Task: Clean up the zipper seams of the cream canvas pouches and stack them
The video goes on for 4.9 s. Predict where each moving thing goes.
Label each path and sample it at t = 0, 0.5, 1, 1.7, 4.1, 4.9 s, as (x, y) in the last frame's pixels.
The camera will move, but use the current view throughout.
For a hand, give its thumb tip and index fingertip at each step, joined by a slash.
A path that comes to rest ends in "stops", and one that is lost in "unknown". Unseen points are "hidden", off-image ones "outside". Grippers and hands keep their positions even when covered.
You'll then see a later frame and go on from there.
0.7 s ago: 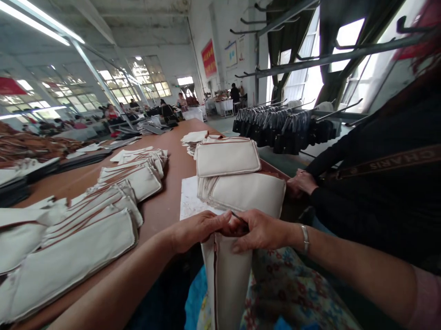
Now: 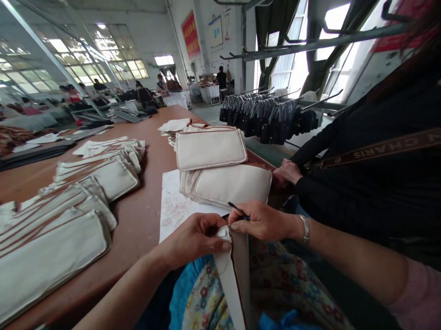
cream canvas zipper pouch: (233, 275) (237, 274) (238, 274) (237, 278) (159, 111) (168, 117)
cream canvas zipper pouch: (210, 148) (210, 148) (210, 148) (210, 148) (210, 148) (206, 157)
thin red-handled pick tool: (243, 214) (250, 217) (246, 213) hidden (203, 119) (255, 155)
left hand: (233, 247)/(227, 241) (236, 233)/(231, 243) (234, 233)/(229, 242) (227, 223)/(232, 242) (177, 174)/(176, 163) (210, 138)/(213, 140)
right hand: (232, 229)/(233, 230) (235, 225)/(236, 229) (235, 230)/(236, 230) (243, 239)/(237, 244) (191, 102)/(192, 107) (244, 141)/(243, 142)

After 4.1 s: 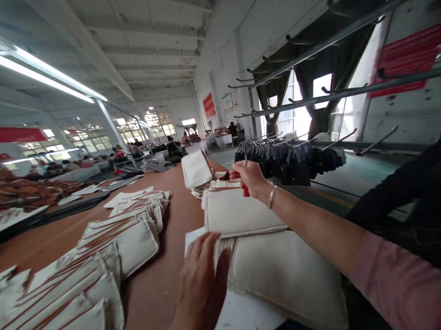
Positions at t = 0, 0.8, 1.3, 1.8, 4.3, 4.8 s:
cream canvas zipper pouch: (196, 170) (204, 174) stops
cream canvas zipper pouch: (241, 212) (246, 220) (219, 286) hidden hidden outside
cream canvas zipper pouch: hidden (281, 198) (266, 208) (249, 221) (256, 214) (256, 214)
thin red-handled pick tool: (245, 179) (321, 225) hidden hidden outside outside
left hand: (223, 256)/(221, 238) (253, 198)/(254, 199) unknown
right hand: (233, 164)/(233, 169) (302, 206)/(295, 204) unknown

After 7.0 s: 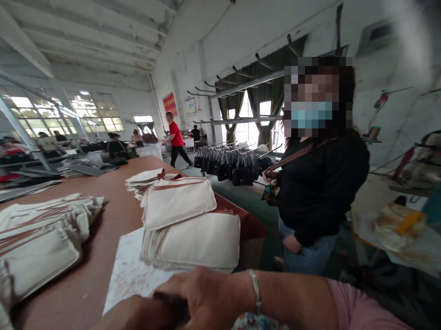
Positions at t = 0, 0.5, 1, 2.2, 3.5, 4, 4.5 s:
cream canvas zipper pouch: hidden (181, 316) (185, 312) outside outside outside outside
thin red-handled pick tool: hidden (199, 269) (198, 266) (215, 270) (220, 271) (215, 279) (212, 276)
right hand: outside/(160, 324) (178, 309)/(177, 300) (176, 299)/(169, 284) (201, 295)/(203, 298) (204, 297)/(203, 292) (206, 303)/(203, 309) (205, 298)/(205, 303)

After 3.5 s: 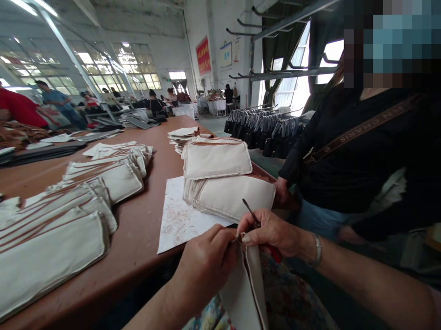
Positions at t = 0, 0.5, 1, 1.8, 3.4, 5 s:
cream canvas zipper pouch: (245, 289) (242, 292) (241, 294) (239, 292) (247, 297) (160, 109)
thin red-handled pick tool: (259, 226) (253, 231) (249, 228) (255, 230) (257, 230) (212, 119)
left hand: (232, 243)/(237, 246) (230, 243)/(230, 244) (243, 248)/(237, 255) (227, 228)/(231, 252) (233, 244)/(230, 266) (186, 194)/(185, 183)
right hand: (243, 243)/(240, 238) (243, 246)/(240, 250) (242, 243)/(241, 246) (237, 246)/(236, 247) (243, 240)/(249, 250) (200, 106)/(200, 110)

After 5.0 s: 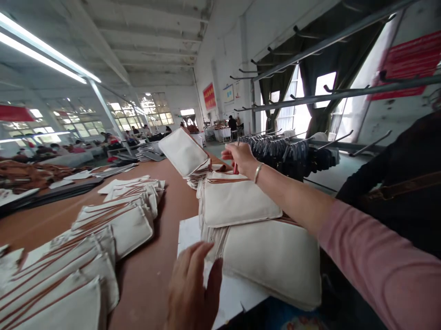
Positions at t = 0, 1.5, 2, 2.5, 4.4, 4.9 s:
cream canvas zipper pouch: (183, 152) (195, 165) stops
cream canvas zipper pouch: (240, 202) (237, 260) outside outside hidden hidden
thin red-handled pick tool: (236, 158) hidden hidden outside hidden hidden
left hand: (216, 261)/(214, 244) (249, 212)/(240, 205) unknown

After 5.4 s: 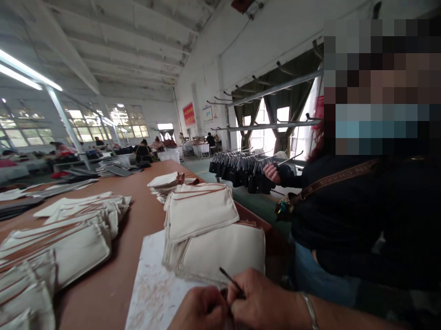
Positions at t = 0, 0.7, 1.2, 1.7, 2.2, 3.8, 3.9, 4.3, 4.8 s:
thin red-handled pick tool: (234, 284) (246, 294) (244, 293) (243, 291) (248, 299) (251, 272) (241, 279) (248, 282) (248, 274)
left hand: (231, 302)/(222, 319) (239, 329)/outside (237, 324)/outside outside outside unknown
right hand: (237, 307)/(233, 307) (237, 319)/(233, 319) outside (234, 316)/(248, 329) outside (230, 307)/(215, 283) (229, 304)/(213, 279) (239, 328)/(236, 315) (237, 301)/(239, 303)

